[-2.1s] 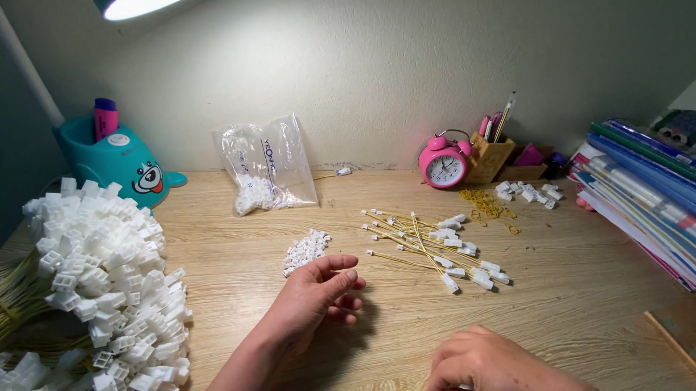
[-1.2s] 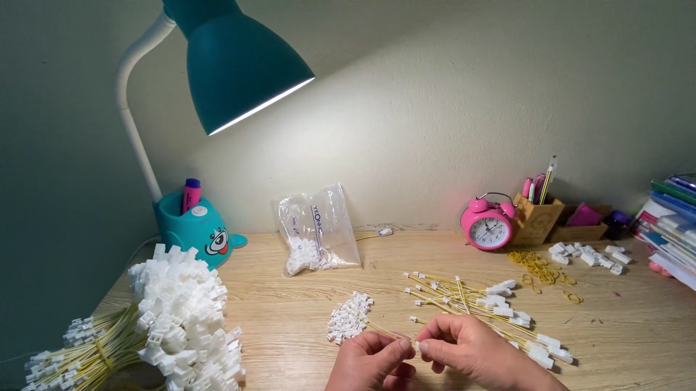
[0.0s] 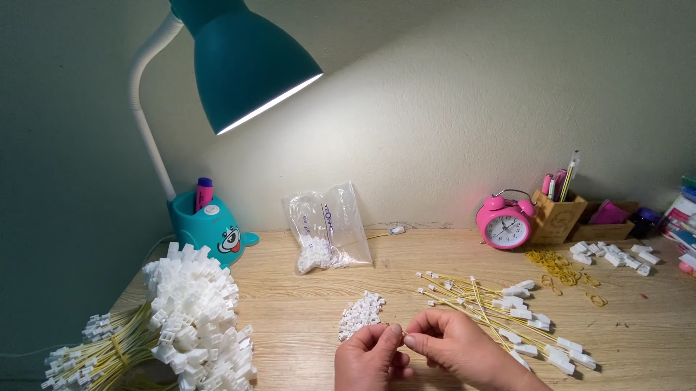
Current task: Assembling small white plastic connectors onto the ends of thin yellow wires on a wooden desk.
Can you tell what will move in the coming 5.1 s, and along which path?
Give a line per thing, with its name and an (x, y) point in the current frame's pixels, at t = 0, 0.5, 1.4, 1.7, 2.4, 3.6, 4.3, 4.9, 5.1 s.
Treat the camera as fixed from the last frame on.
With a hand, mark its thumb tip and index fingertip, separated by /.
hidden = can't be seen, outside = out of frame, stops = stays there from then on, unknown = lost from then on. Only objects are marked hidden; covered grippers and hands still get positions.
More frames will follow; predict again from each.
left hand: (399, 325)/(398, 334) (400, 328)/(397, 327) (402, 328)/(400, 333) (405, 331)/(399, 334) (404, 329)/(399, 334) (405, 332)/(407, 332) (404, 328)/(408, 331) (362, 325)/(361, 318) (366, 335)/(372, 335)
right hand: (405, 339)/(411, 342) (409, 336)/(413, 344) (409, 335)/(415, 343) (410, 332)/(415, 342) (409, 333)/(416, 347) (411, 338)/(416, 348) (410, 334)/(419, 349) (417, 330)/(425, 343) (415, 332)/(425, 348)

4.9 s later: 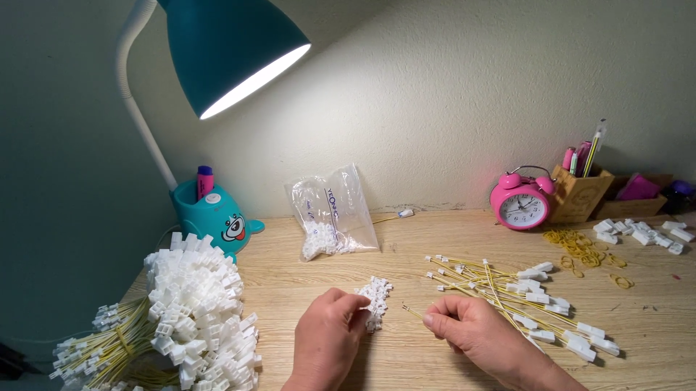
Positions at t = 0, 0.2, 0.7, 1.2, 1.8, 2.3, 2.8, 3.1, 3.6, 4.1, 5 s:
yellow wire pair with white plug: (420, 316) (418, 319) (417, 319) (413, 321) (400, 306) (400, 308) stops
small white connector: hidden hidden hidden hidden (370, 295) (371, 297) (381, 305) (381, 305) (382, 306) (383, 307) (387, 309)
left hand: (368, 312)/(367, 305) (373, 322)/(378, 322) (374, 327)/(375, 319) (373, 323)/(367, 332) (370, 299)/(371, 284) (369, 300)/(370, 291) (377, 306)/(379, 297) (377, 306)/(380, 295) (378, 307)/(379, 296) (380, 309)/(381, 298) (382, 308)/(385, 300)
right hand: (425, 317)/(432, 331) (423, 319)/(433, 335) (423, 319)/(431, 333) (419, 322)/(431, 336) (407, 310)/(416, 318) (406, 311)/(414, 321) (405, 312)/(411, 324) (404, 313)/(413, 325) (405, 315)/(413, 326) (406, 316)/(414, 326) (410, 316)/(419, 328)

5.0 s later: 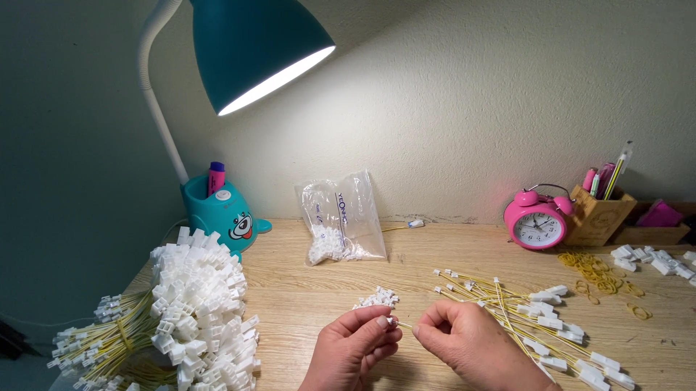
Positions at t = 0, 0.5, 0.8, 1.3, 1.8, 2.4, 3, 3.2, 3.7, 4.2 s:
yellow wire pair with white plug: (408, 326) (406, 327) (405, 331) (404, 326) (402, 323) (407, 326) (406, 330) (404, 332) (407, 331) (490, 311)
small white connector: (391, 320) (391, 322) (390, 322) (386, 318) (385, 315) (389, 320) (392, 322) (391, 321) (395, 325) (468, 302)
left hand: (387, 319)/(390, 311) (386, 322)/(387, 312) (386, 323)/(386, 311) (383, 321)/(381, 308) (380, 318)/(379, 308) (384, 321)/(383, 308) (388, 323)/(387, 308) (387, 323)/(385, 309) (389, 327)/(390, 312) (373, 313)/(373, 302)
right hand: (415, 330)/(424, 343) (415, 332)/(426, 346) (414, 336)/(426, 347) (412, 329)/(423, 342) (409, 326)/(421, 338) (416, 331)/(425, 342) (415, 334)/(424, 344) (411, 336)/(420, 347) (413, 335)/(420, 344) (493, 318)/(497, 328)

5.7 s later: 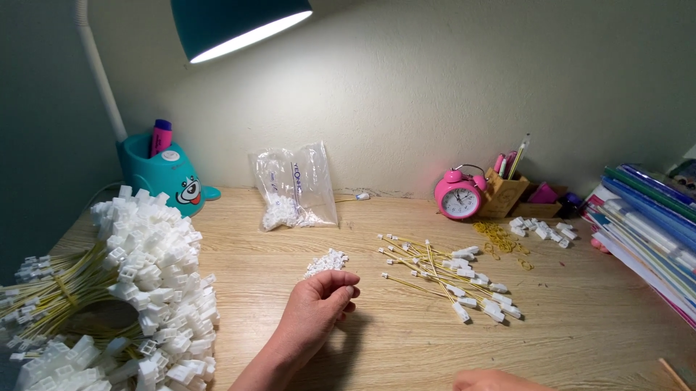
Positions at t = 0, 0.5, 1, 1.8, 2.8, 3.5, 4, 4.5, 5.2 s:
yellow wire pair with white plug: hidden (383, 288) (369, 282) (356, 290) stops
left hand: (351, 289)/(359, 283) (359, 291)/(358, 278) (330, 261)/(339, 265) (370, 287)/(373, 292) (359, 282)/(364, 293) (346, 277)/(341, 274) (332, 282)/(330, 276) (339, 268)/(340, 283) (346, 283)/(346, 286)
right hand: outside (427, 293)/(424, 290) (402, 290)/(401, 289) (371, 292)/(387, 305) (359, 290)/(364, 303) (361, 289)/(370, 303) stops

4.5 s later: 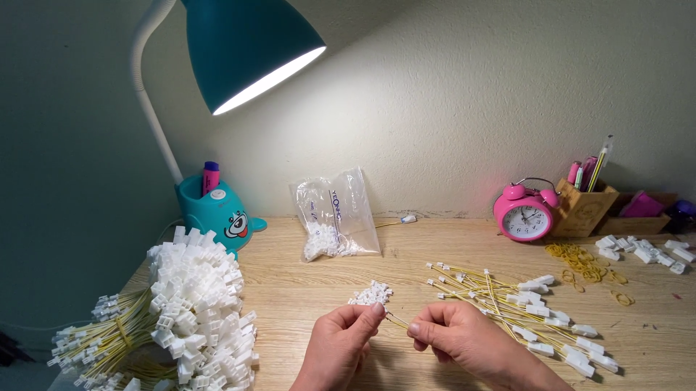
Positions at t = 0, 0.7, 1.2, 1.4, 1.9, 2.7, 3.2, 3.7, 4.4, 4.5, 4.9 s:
yellow wire pair with white plug: (402, 324) (402, 327) (402, 327) (404, 328) (404, 331) (405, 330) (409, 323) (416, 313) (414, 311) (412, 310) (403, 312)
left hand: (379, 306)/(381, 322) (388, 322)/(388, 325) (391, 321)/(388, 332) (392, 323)/(391, 332) (393, 327)/(394, 331) (393, 323)/(391, 328) (358, 297)/(359, 303) (348, 294)/(352, 300) stops
right hand: (409, 329)/(417, 346) (407, 332)/(417, 346) (408, 332)/(418, 345) (408, 333)/(416, 343) (408, 337)/(416, 341) (406, 332)/(415, 345) (416, 351)/(412, 328) (442, 318)/(440, 318) (452, 300)/(442, 312) (454, 296)/(444, 314) (445, 324)/(446, 325)

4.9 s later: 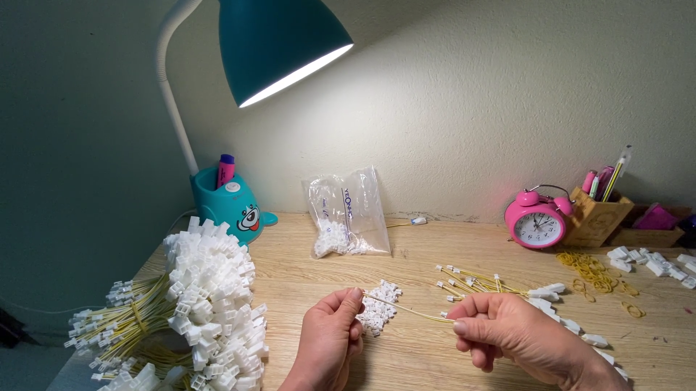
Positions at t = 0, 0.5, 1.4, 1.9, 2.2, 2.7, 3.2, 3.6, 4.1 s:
yellow wire pair with white plug: (413, 312) (415, 306) (422, 312) (427, 317) (429, 338) (404, 322) (411, 317) (408, 323) (411, 323)
left hand: (358, 289)/(361, 297) (362, 291)/(365, 297) (377, 301)/(379, 304) (383, 303)/(402, 312) (391, 316)/(395, 323) (399, 319)/(399, 324) (391, 309)/(395, 313) (401, 315)/(402, 323) (398, 315)/(401, 324)
right hand: (455, 326)/(456, 327) (461, 306)/(471, 333) (462, 309)/(459, 325) (465, 309)/(467, 324) (453, 318)/(453, 332) (407, 327)/(407, 338) (415, 321)/(421, 334) (412, 327)/(412, 338) (418, 323)/(424, 335)

